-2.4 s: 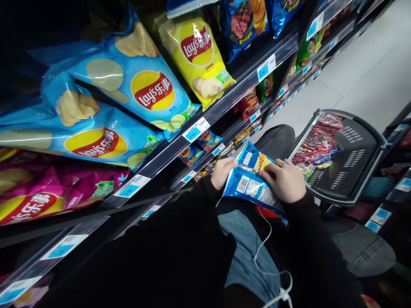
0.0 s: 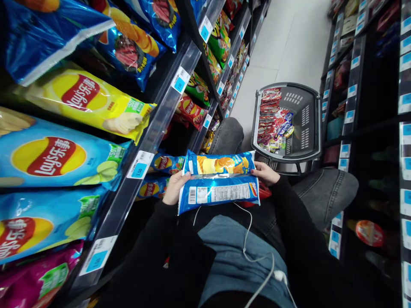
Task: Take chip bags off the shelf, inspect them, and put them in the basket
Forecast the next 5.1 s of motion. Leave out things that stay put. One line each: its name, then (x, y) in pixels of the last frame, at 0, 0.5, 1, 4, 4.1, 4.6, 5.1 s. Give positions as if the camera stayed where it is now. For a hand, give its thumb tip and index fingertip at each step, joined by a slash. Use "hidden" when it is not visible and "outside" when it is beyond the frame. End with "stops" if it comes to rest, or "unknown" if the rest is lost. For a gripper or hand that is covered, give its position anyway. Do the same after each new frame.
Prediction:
blue ridged chip bag: (219, 180) (238, 164) (229, 162) hidden (278, 151) (293, 145) (293, 145)
blue ridged chip bag: (48, 33) (48, 33) (48, 33) (146, 59) (178, 80) (226, 135) (225, 145)
left hand: (194, 173)/(193, 177) (199, 169)/(196, 177) (180, 174)/(180, 170) (96, 69)/(86, 36) (87, 73)/(66, 30) (190, 140)/(192, 134) (206, 156)/(204, 141)
right hand: (250, 171)/(248, 169) (275, 161)/(289, 167) (289, 146)/(276, 147) unknown

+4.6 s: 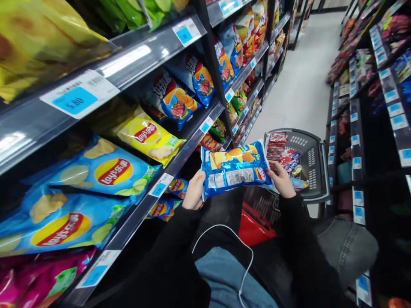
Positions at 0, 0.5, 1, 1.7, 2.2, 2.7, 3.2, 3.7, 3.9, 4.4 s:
blue ridged chip bag: (235, 168) (233, 177) (239, 176) (241, 177) (241, 178) (240, 179) (239, 179) (236, 180) stops
left hand: (207, 170)/(208, 165) (216, 184)/(217, 172) (257, 174)/(255, 171) (261, 168)/(257, 168) (251, 175)/(254, 162) (251, 172)/(248, 169) (252, 169)/(244, 170) (227, 179)/(228, 169) (213, 181)/(214, 171) (212, 180)/(212, 166)
right hand: (266, 171)/(265, 165) (260, 175)/(261, 168) (261, 175)/(261, 171) (261, 173)/(260, 171) (262, 172)/(263, 173) (263, 172)/(264, 174) (261, 172)/(264, 175) (259, 175)/(263, 171) (258, 175)/(261, 173) (259, 176)/(261, 175)

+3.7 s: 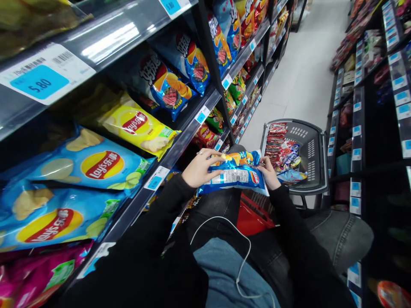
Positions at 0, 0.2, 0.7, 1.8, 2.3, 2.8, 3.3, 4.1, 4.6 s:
left hand: (225, 171)/(226, 161) (210, 174)/(211, 163) (209, 173)/(209, 158) (201, 174)/(204, 169) (204, 169)/(205, 165) (205, 174)/(205, 170) (207, 173)/(207, 170) (205, 175)/(206, 173) (209, 180)/(202, 186)
right hand: (258, 167)/(261, 163) (257, 167)/(260, 165) (257, 168)/(260, 167) (260, 167)/(263, 166) (257, 168)/(259, 166) (258, 169)/(260, 166) (241, 173)/(236, 166) (231, 171)/(228, 172) (237, 171)/(233, 172)

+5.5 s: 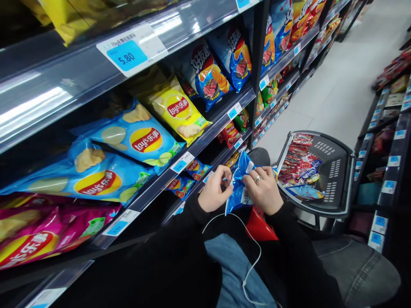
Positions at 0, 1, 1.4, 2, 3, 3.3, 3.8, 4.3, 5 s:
blue ridged chip bag: (245, 182) (246, 180) (247, 182) (250, 181) (250, 180) (252, 181) (255, 185) (238, 182) (234, 186)
left hand: (234, 184)/(235, 178) (230, 170)/(230, 173) (232, 169)/(229, 173) (231, 166)/(227, 171) (229, 165)/(224, 169) (233, 166)/(228, 170) (239, 174)/(236, 179) (217, 163)/(211, 169) (211, 172)/(205, 176)
right hand: (245, 178)/(246, 182) (255, 176)/(251, 176) (251, 174)/(254, 177) (271, 179)/(269, 181) (277, 182)/(275, 183) (280, 187)/(277, 185) (279, 185)/(276, 183) (272, 187)/(265, 186) (265, 183)/(267, 188)

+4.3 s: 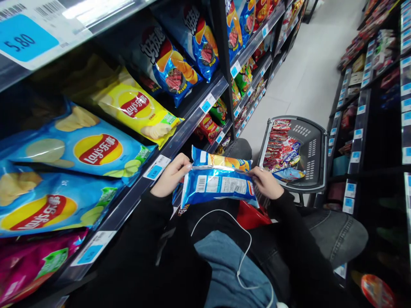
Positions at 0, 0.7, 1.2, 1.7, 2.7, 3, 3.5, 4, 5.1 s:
blue ridged chip bag: (220, 179) (217, 184) (219, 182) (220, 186) (229, 173) (235, 167) (254, 156) (298, 165) (277, 170)
left hand: (193, 164)/(189, 171) (190, 174)/(185, 179) (195, 174)/(187, 177) unknown
right hand: (255, 177)/(249, 178) (248, 175)/(251, 179) (247, 175)/(251, 181) (250, 180)/(254, 181) (267, 168)/(270, 173) (274, 162)/(276, 168) (294, 159)/(283, 156) (319, 162)/(317, 161) (299, 176)/(297, 169)

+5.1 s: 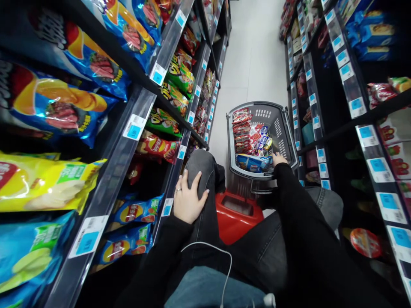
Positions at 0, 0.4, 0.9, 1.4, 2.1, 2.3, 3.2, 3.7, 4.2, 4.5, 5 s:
blue ridged chip bag: hidden hidden (268, 138) (268, 145) (265, 146) (263, 152) (265, 160) (265, 160) (265, 160) (265, 160) hidden
blue ridged chip bag: (254, 163) (257, 160) (263, 162) (266, 164) (265, 166) (265, 166) (265, 166) (265, 166) (265, 166) (265, 166) hidden
yellow Lay's chip bag: (35, 181) (35, 181) (35, 181) (35, 181) (35, 181) (35, 181) (35, 181) (19, 177) (7, 156) (111, 162) (244, 163)
left hand: (206, 189)/(200, 173) (246, 157)/(249, 148) (254, 165)/(256, 162) (265, 169)/(267, 162) (244, 166)/(245, 159) (212, 169)/(210, 160) (189, 181)/(178, 173) (76, 176)/outside (78, 166)/outside (117, 185)/(77, 183) (232, 173)/(242, 172)
right hand: (275, 161)/(272, 154) (270, 156)/(269, 158) (275, 139)/(275, 138) (272, 146)/(272, 148) (269, 145)/(273, 145) (269, 152)/(270, 151) unknown

